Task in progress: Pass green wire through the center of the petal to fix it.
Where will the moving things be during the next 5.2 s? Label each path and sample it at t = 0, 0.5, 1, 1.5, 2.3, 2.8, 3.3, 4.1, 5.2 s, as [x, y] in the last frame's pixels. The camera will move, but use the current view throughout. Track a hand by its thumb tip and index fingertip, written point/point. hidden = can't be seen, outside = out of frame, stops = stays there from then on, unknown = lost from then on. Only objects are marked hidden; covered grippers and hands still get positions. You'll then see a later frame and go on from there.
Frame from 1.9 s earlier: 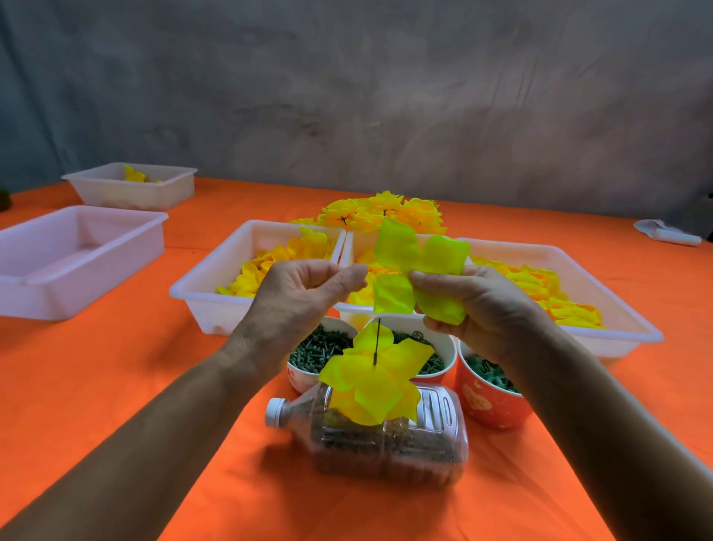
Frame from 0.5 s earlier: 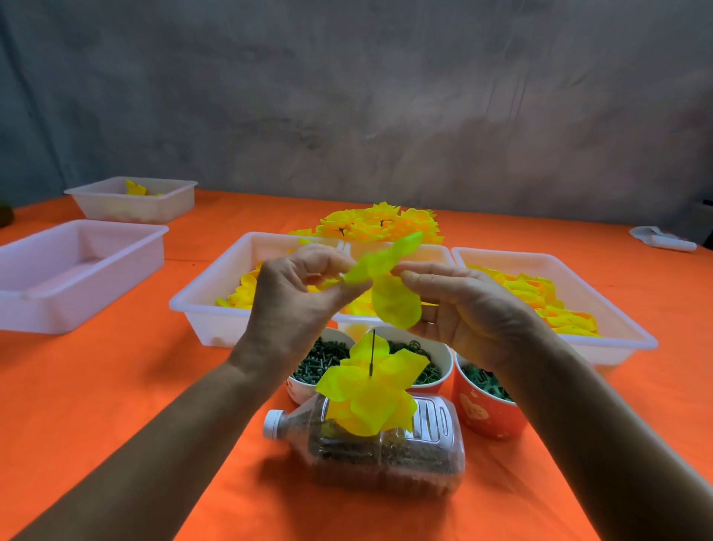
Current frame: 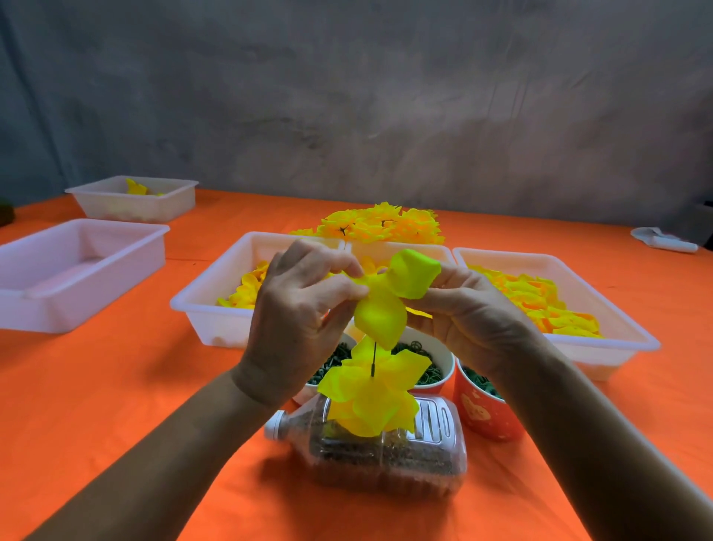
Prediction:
yellow-green four-lobed petal layer: [389, 291] [380, 275] [380, 305] [375, 319] [375, 325] [376, 332] [378, 335] [377, 338] [372, 364]
left hand: [363, 282]/[357, 291] [373, 285]/[373, 259] [376, 308]/[378, 300] [368, 316]/[368, 312] [371, 321]/[372, 320] [370, 327]/[370, 329] [365, 327]/[368, 327] [373, 330]/[371, 330] [369, 350]/[373, 348]
right hand: [400, 300]/[382, 272] [396, 290]/[371, 272] [385, 314]/[371, 308] [369, 322]/[372, 322] [369, 323]/[369, 320] [371, 329]/[370, 326] [372, 334]/[369, 327] [375, 335]/[374, 299] [378, 366]/[372, 340]

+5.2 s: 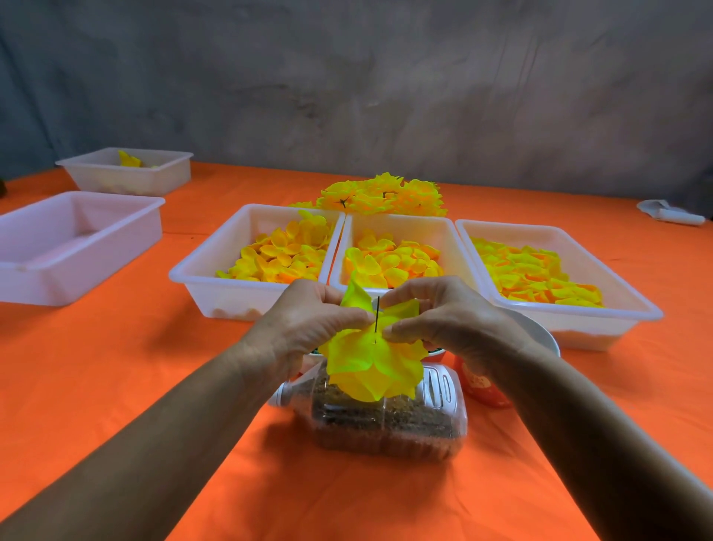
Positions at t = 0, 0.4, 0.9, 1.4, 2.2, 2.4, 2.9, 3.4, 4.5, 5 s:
yellow-green four-lobed petal layer: [374, 332] [374, 336] [375, 336] [375, 342] [375, 356] [378, 355] [386, 351] stops
green plastic star calyx: hidden hidden hidden hidden hidden hidden hidden hidden [497, 318] [394, 282]
left hand: [371, 319]/[375, 316] [369, 327]/[364, 320] [369, 331]/[370, 327] [368, 339]/[361, 322] [380, 349]/[369, 347] [381, 350]/[377, 335] [383, 344]/[381, 338] [383, 343]/[377, 337] [383, 342]/[378, 340] [390, 340]/[378, 338]
right hand: [380, 334]/[374, 308] [381, 337]/[373, 309] [380, 340]/[374, 311] [375, 346]/[371, 303] [371, 345]/[372, 339] [382, 341]/[378, 335] [507, 351]/[501, 336] [505, 339]/[489, 332] [503, 318]/[496, 311] [397, 281]/[399, 287]

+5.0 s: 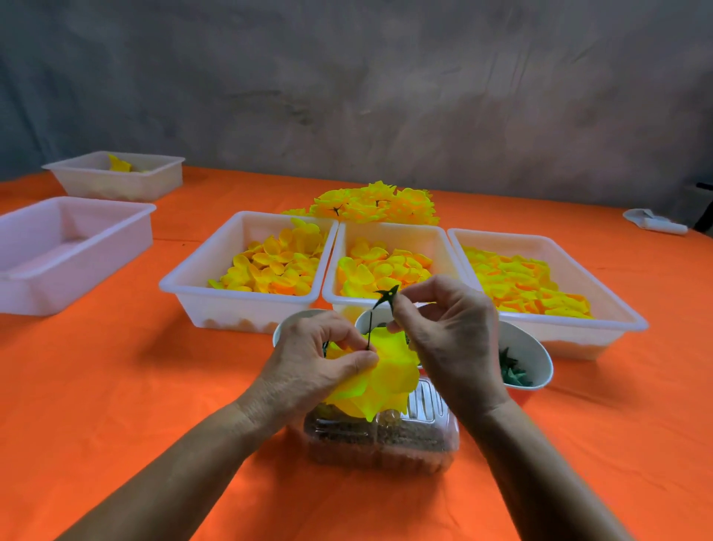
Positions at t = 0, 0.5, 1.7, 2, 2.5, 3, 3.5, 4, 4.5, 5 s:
yellow-green four-lobed petal layer: [375, 365] [364, 373] [366, 376] [365, 376] [366, 376] [365, 376] [362, 372] [364, 371] stops
green plastic star calyx: [387, 297] [365, 317] [367, 317] [367, 317] [368, 320] [367, 330] [365, 352] [367, 353] stops
left hand: [382, 355]/[371, 353] [375, 354]/[371, 350] [377, 356]/[370, 350] [377, 355]/[371, 349] [377, 356]/[371, 353] [376, 354]/[370, 351] [352, 358]/[365, 331] [369, 344]/[368, 338] [370, 348]/[367, 344] [369, 357]/[367, 352]
right hand: [390, 295]/[392, 302] [371, 315]/[374, 323] [383, 312]/[384, 329] [386, 311]/[384, 326] [383, 318]/[383, 328] [380, 323]/[384, 341] [376, 343]/[377, 357] [361, 344]/[364, 340] [362, 352]/[367, 348] [361, 361]/[365, 358]

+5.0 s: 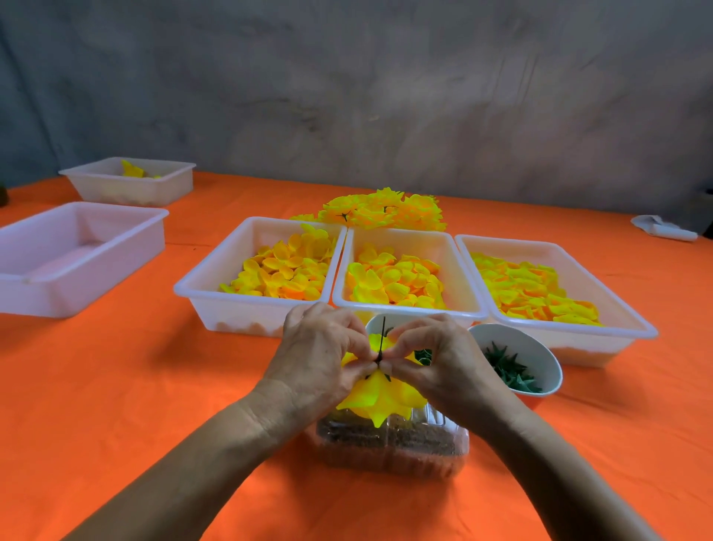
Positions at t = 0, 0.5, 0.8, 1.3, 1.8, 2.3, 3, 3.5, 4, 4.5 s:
yellow fabric flower: [380, 387] [380, 386] [378, 383] [365, 381] [366, 378] [362, 380] [375, 387] stops
left hand: [381, 361]/[378, 356] [379, 363]/[378, 356] [376, 363]/[371, 362] [390, 333]/[383, 337] [390, 330]/[382, 335] [389, 332]/[381, 337] [378, 363]/[378, 354] [378, 364]/[375, 362] [366, 370]/[362, 353] [377, 381]/[370, 362]
right hand: [373, 365]/[377, 362] [371, 364]/[379, 360] [375, 364]/[381, 361] [360, 353]/[373, 355] [373, 350]/[379, 366] [363, 346]/[379, 360] [376, 363]/[374, 354] [378, 360]/[375, 354] [367, 362]/[365, 356] [364, 362]/[371, 361]

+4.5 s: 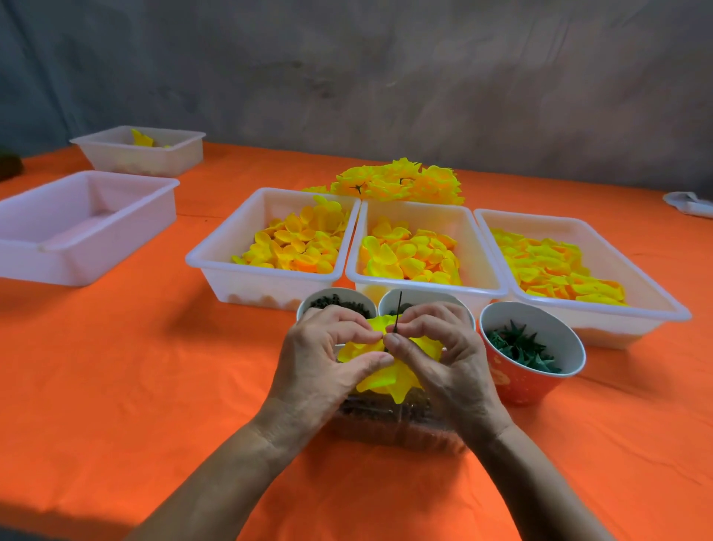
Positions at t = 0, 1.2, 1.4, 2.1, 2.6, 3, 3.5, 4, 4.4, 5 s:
yellow fabric flower: [390, 360] [394, 279] [442, 234] [476, 239] [459, 259] [467, 252] [445, 258] [428, 259] [415, 241] [435, 186]
green plastic star calyx: [393, 332] [402, 260] hidden hidden hidden hidden hidden hidden hidden [434, 200]
left hand: [393, 356]/[385, 337] [398, 351]/[397, 340] [396, 343]/[397, 339] [468, 212]/[451, 219] [442, 224]/[436, 215] [448, 216]/[421, 251] [425, 224]/[419, 240] [402, 243]/[399, 236] [383, 202]/[384, 222] [373, 234]/[366, 251]
right hand: [380, 337]/[387, 336] [399, 246]/[401, 247] [456, 214]/[450, 209] [490, 257]/[445, 234] [473, 286]/[436, 260] [453, 277]/[454, 257] [444, 276]/[436, 256] [422, 279]/[419, 272] [414, 262]/[414, 259] [426, 209]/[429, 207]

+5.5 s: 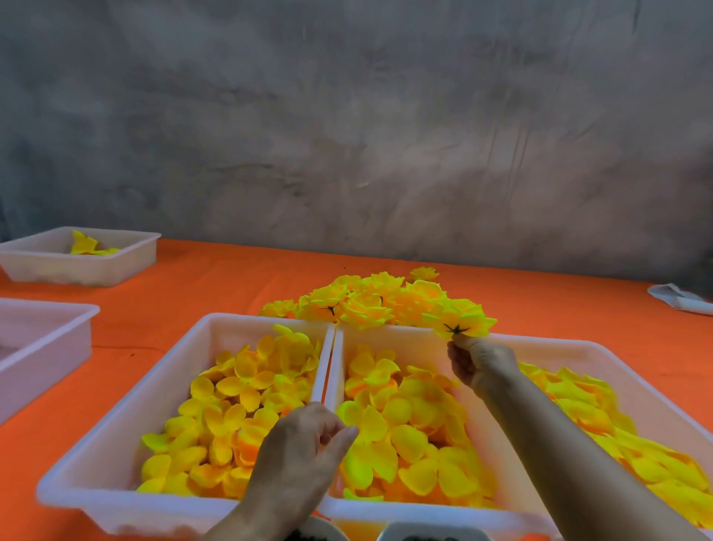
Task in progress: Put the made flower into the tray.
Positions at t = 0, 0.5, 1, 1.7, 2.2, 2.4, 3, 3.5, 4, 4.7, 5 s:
left hand: [360, 424]/[349, 444] [360, 426]/[345, 447] [328, 408]/[328, 425] [281, 429]/[258, 417] [255, 385]/[257, 358] [259, 386]/[267, 359] [270, 383]/[267, 366] [278, 385]/[278, 378] [269, 394]/[275, 369] [274, 393]/[279, 382] [266, 391]/[274, 373]
right hand: [447, 339]/[455, 340] [456, 326]/[456, 316] [333, 389]/[319, 385] [300, 372]/[287, 367] [292, 376]/[303, 344] [289, 377]/[284, 371] [281, 393]/[282, 399] [273, 417]/[286, 409] [284, 388]/[281, 400] [277, 392]/[282, 397] [292, 378]/[295, 380]

